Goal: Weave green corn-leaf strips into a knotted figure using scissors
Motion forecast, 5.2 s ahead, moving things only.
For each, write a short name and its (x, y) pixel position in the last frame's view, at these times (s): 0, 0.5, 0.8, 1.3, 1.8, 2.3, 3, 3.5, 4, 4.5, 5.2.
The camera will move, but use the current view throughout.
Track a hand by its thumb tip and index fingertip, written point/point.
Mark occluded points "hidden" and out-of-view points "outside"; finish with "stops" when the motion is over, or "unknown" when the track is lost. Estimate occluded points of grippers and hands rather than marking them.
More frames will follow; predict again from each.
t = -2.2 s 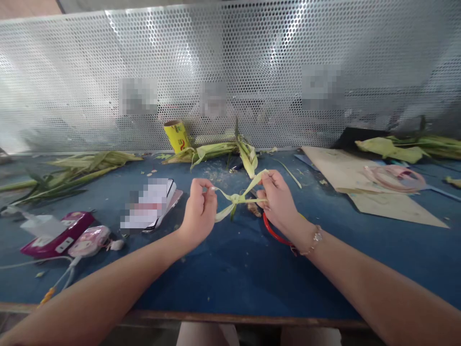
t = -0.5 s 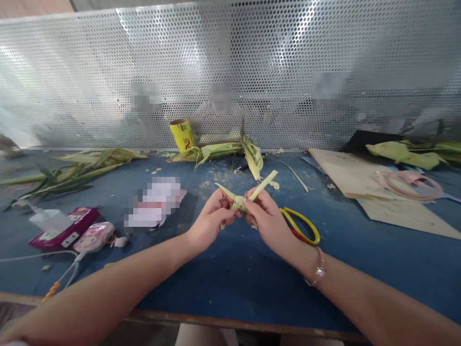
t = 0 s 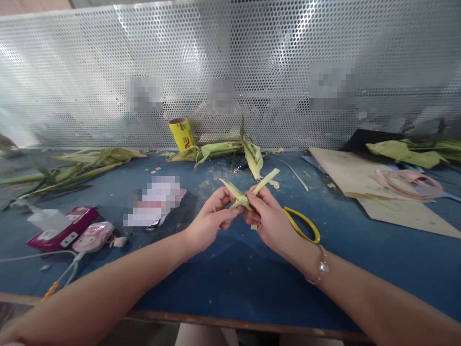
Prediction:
left hand: (242, 210)/(240, 200) (236, 193)/(232, 202) (240, 199)/(234, 201) (236, 205)/(234, 203) (235, 204)/(237, 205) (236, 197)/(238, 202) (230, 192)/(228, 200) (222, 188)/(218, 195) (238, 196)/(233, 208) (233, 195)/(231, 213) (230, 189)/(227, 207)
right hand: (247, 193)/(252, 197) (241, 197)/(244, 202) (245, 195)/(247, 200) (245, 192)/(250, 199) (247, 191)/(253, 200) (245, 193)/(248, 200) (240, 196)/(244, 203) (243, 195)/(244, 198) (242, 196)/(241, 206) (243, 195)/(240, 203) (247, 193)/(242, 200)

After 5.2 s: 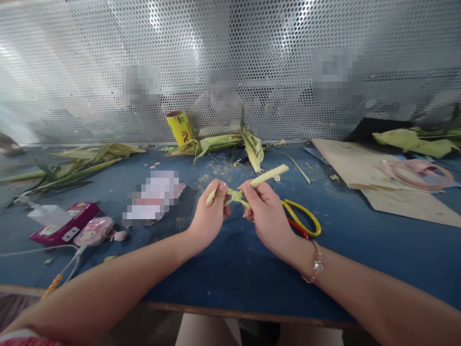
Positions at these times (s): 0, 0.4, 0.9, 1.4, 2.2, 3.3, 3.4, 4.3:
left hand: (227, 182)/(225, 200) (224, 181)/(223, 198) (232, 195)/(232, 206) (230, 187)/(232, 204) (230, 192)/(230, 204) (232, 191)/(231, 204) (232, 193)/(231, 204) (230, 186)/(226, 197)
right hand: (245, 185)/(240, 193) (246, 184)/(240, 190) (247, 182)/(243, 187) (251, 178)/(247, 187) (239, 188)/(241, 199) (241, 183)/(245, 195) stops

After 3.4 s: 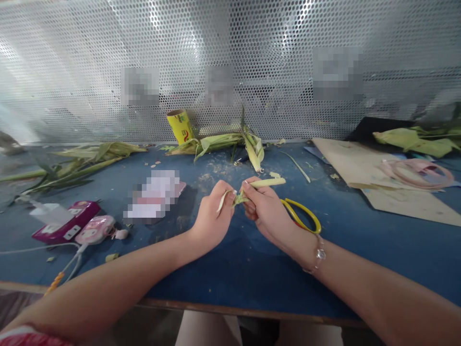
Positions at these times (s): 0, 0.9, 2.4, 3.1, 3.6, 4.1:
left hand: (233, 191)/(232, 203) (231, 184)/(227, 196) (235, 195)/(233, 205) (228, 184)/(222, 196) (226, 186)/(222, 198) (232, 185)/(225, 196)

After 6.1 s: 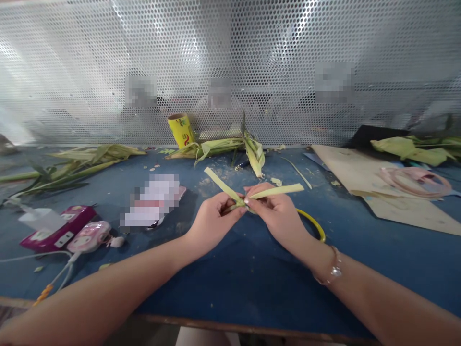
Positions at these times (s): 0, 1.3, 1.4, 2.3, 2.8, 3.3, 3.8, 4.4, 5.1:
knotted green corn-leaf strips: (241, 202) (240, 196) (239, 197) (239, 205) (238, 202) (228, 196) (241, 197) stops
left hand: (246, 208)/(247, 204) (240, 205)/(241, 201) (235, 199)/(238, 200) (235, 198)/(233, 207) (232, 193)/(230, 199) (224, 189)/(229, 184) (242, 209)/(230, 194) (240, 203)/(235, 199) (237, 200)/(235, 199)
right hand: (246, 199)/(246, 201) (240, 203)/(241, 192) (239, 205)/(240, 194) (237, 211)/(241, 213) (238, 206)/(237, 206) (234, 214)/(235, 204) (240, 205)/(242, 205) (245, 203)/(248, 213) (244, 201)/(242, 211)

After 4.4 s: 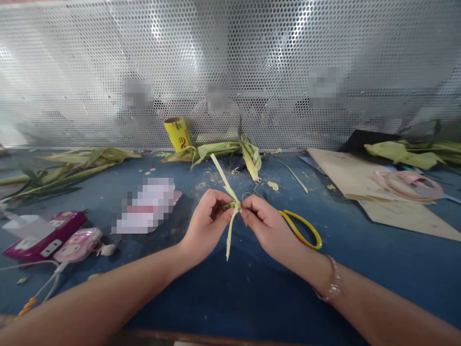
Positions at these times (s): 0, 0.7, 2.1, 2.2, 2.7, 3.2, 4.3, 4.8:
knotted green corn-leaf strips: (237, 205) (236, 202) (234, 207) (234, 207) (233, 208) (232, 207) (233, 208) (235, 215)
left hand: (237, 210)/(231, 205) (233, 206)/(231, 205) (234, 204)/(235, 210) (234, 204)/(234, 210) (233, 206)/(233, 209) (232, 198)/(231, 208) (236, 207)/(233, 212) (237, 204)/(235, 211)
right hand: (241, 209)/(245, 220) (240, 208)/(238, 218) (241, 213)/(239, 220) (240, 215)/(238, 221) (239, 216)/(236, 221) (248, 210)/(241, 206) (240, 222)/(237, 215) (242, 219)/(240, 222)

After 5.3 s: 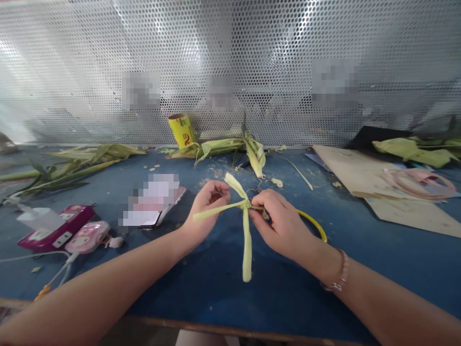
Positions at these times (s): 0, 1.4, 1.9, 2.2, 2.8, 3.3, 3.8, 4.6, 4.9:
knotted green corn-leaf strips: (246, 204) (239, 203) (244, 198) (243, 200) (244, 203) (240, 197) (228, 194) (238, 195) (241, 196)
left hand: (232, 197)/(230, 192) (249, 213)/(235, 209) (248, 204)/(241, 204) (247, 203)/(241, 204) (246, 205)/(243, 205) (239, 200)/(238, 200) (228, 194)/(230, 193) (243, 200)/(237, 199) (239, 206)/(237, 200)
right hand: (252, 210)/(253, 215) (259, 205)/(246, 195) (251, 204)/(251, 207) (249, 206)/(249, 211) (248, 208)/(245, 218) (246, 207)/(242, 213) (252, 204)/(244, 200) (247, 218)/(239, 194) (246, 227)/(231, 211)

